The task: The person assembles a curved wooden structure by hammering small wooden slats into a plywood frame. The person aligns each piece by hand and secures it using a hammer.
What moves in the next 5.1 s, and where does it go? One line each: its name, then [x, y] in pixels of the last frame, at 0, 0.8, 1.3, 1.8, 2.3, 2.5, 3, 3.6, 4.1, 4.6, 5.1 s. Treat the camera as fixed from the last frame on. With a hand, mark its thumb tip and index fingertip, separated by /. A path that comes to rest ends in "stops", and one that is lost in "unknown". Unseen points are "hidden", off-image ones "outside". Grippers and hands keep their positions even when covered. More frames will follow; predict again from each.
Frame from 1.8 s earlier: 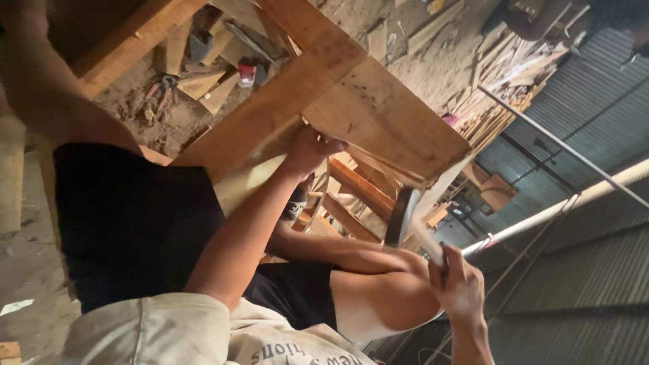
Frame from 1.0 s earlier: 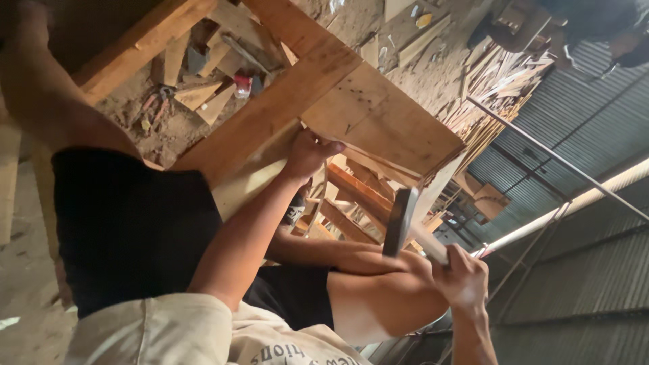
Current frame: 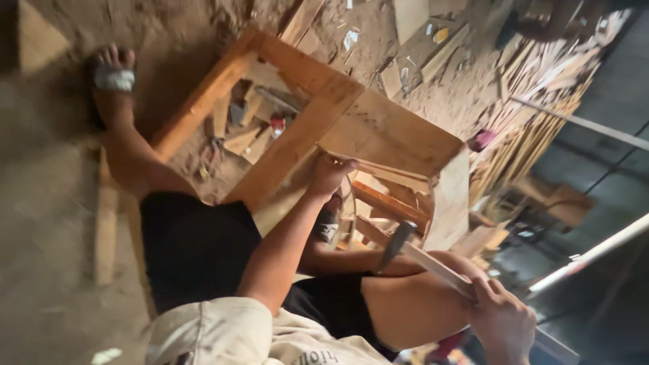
hammer with wooden handle: [426, 262] outside outside outside [533, 338] [561, 306] [532, 205] [388, 141] [437, 116] [384, 159] [403, 143]
left hand: [356, 162]/[356, 151] [334, 146]/[331, 154] [340, 148]/[334, 158] [339, 152]/[336, 162] [332, 154]/[331, 165] [318, 152]/[332, 162] [346, 162]/[343, 159] [348, 156]/[347, 155] [344, 157]/[343, 143] [345, 157]/[342, 146] [349, 154]/[351, 144]
right hand: [463, 298]/[474, 290] outside outside outside [497, 340]/[492, 343] [514, 310]/[510, 317] [509, 254]/[509, 262] [410, 205]/[409, 171] [425, 192]/[426, 158] [400, 219]/[404, 198] [401, 214]/[413, 180]

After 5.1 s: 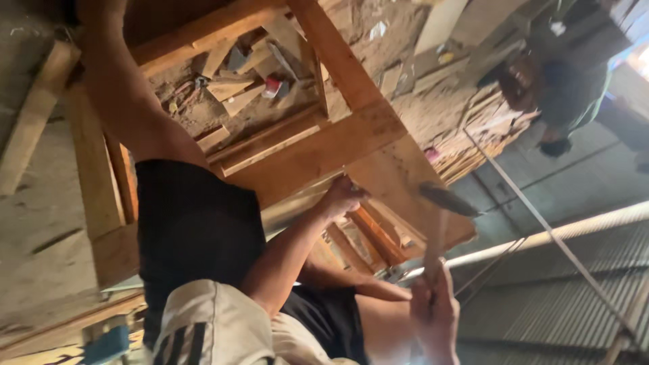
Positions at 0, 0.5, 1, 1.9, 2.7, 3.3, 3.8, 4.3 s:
hammer with wooden handle: [439, 227] [435, 235] [404, 220] [539, 303] [426, 238] outside [367, 297] [442, 265]
left hand: [370, 195]/[373, 184] [367, 195]/[366, 186] [362, 191]/[360, 181] [362, 193]/[363, 183] [359, 192]/[359, 184] [329, 198]/[331, 191] [341, 178]/[339, 174] [407, 204]/[405, 201]
right hand: [418, 288]/[438, 264] [412, 288]/[430, 263] [422, 285]/[430, 265] [445, 304]/[447, 293] [418, 282]/[428, 281] outside outside [415, 313]/[420, 304]

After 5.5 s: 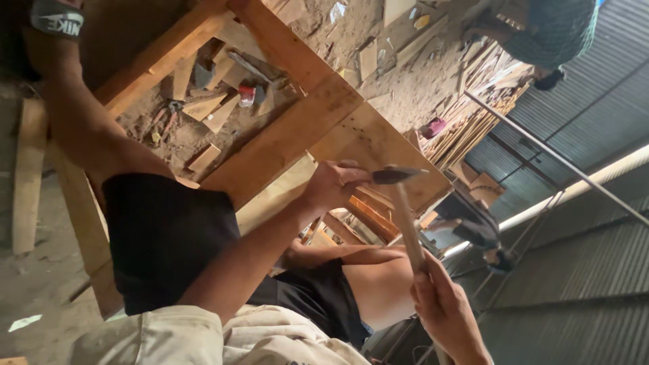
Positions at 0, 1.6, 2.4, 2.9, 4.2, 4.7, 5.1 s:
hammer with wooden handle: [405, 211] [388, 207] [382, 198] [446, 199] [410, 213] [413, 203] [402, 239]
left hand: [362, 183]/[371, 177] [335, 172]/[335, 170] [335, 169]/[327, 173] [334, 167]/[327, 167] [337, 167]/[330, 166] [338, 174]/[334, 166] [354, 182]/[335, 158]
right hand: [415, 281]/[415, 255] [415, 267]/[416, 250] [396, 259]/[401, 250] [414, 263]/[419, 264] [415, 258]/[418, 251] [409, 253]/[412, 254] [387, 290]/[383, 297]

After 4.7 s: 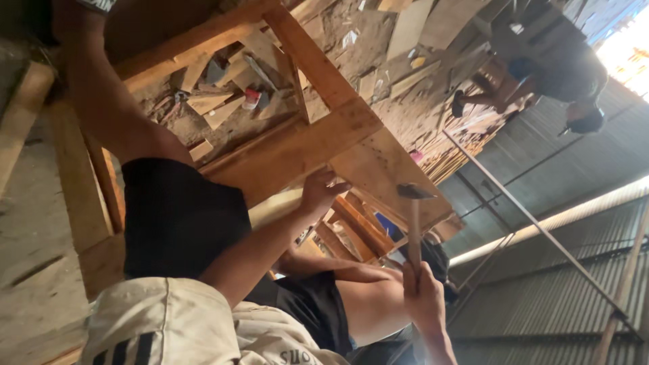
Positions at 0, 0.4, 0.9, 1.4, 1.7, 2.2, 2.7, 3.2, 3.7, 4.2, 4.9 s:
hammer with wooden handle: [415, 223] [399, 255] [389, 254] [425, 256] [431, 264] [426, 266] [438, 253] [448, 253] [443, 254] [430, 257] [445, 250]
left hand: [350, 188]/[346, 180] [364, 197]/[348, 173] [340, 185]/[341, 168] [379, 184]/[376, 183] [418, 200]/[411, 199] [395, 201]/[395, 201] [409, 215]/[414, 210] [402, 213]/[416, 207] [402, 211]/[418, 205] [395, 214]/[415, 210] [353, 183]/[341, 185]
right hand: [408, 267]/[409, 269] [382, 300]/[376, 307] [374, 297]/[367, 305] [402, 293]/[395, 300] [404, 302]/[394, 303] [402, 301]/[391, 302] [418, 296]/[410, 304] [447, 310]/[448, 299] [442, 310]/[442, 307] [430, 311]/[434, 312] [439, 307]/[439, 304]

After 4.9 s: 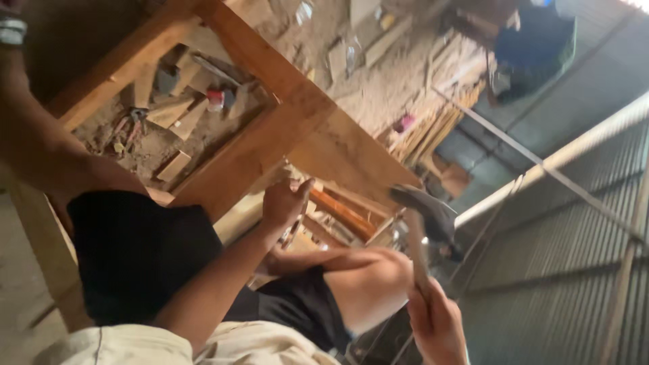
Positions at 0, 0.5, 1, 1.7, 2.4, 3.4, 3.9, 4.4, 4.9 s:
hammer with wooden handle: [416, 231] [508, 358] [386, 228] [396, 235] [405, 241] outside [148, 350] [332, 226] [364, 273]
left hand: [312, 176]/[301, 180] [307, 181]/[308, 179] [307, 174]/[308, 171] [309, 176]/[309, 173] [299, 206]/[293, 202] outside [217, 267]/[197, 302] [426, 167]/[410, 170] [367, 241]/[360, 243]
right hand: [416, 293]/[416, 289] [422, 311]/[423, 299] [396, 280]/[397, 271] [410, 278]/[417, 276] [402, 293]/[400, 294] [345, 194]/[343, 177] [369, 196]/[368, 185] [354, 220]/[359, 209] [353, 282]/[353, 280]

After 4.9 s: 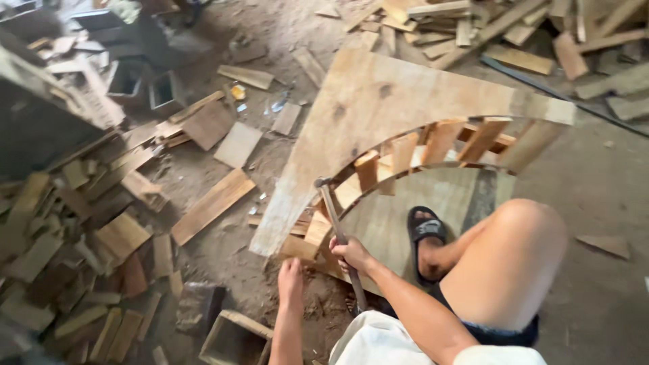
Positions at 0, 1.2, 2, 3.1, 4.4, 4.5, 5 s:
hammer with wooden handle: [334, 218] [387, 235] [434, 208] [526, 173] [512, 160] [518, 162] [513, 185]
left hand: [298, 260]/[301, 265] [341, 271]/[347, 276] [379, 253]/[378, 256] [400, 159]/[395, 162] [443, 125]/[439, 131] [444, 126]/[440, 132] [470, 151]/[461, 149]
right hand: [332, 251]/[332, 248] [367, 250]/[369, 253] [437, 220]/[427, 218] [477, 179]/[471, 175] [477, 160]/[474, 157] [489, 172]/[486, 172] [493, 182]/[498, 181]

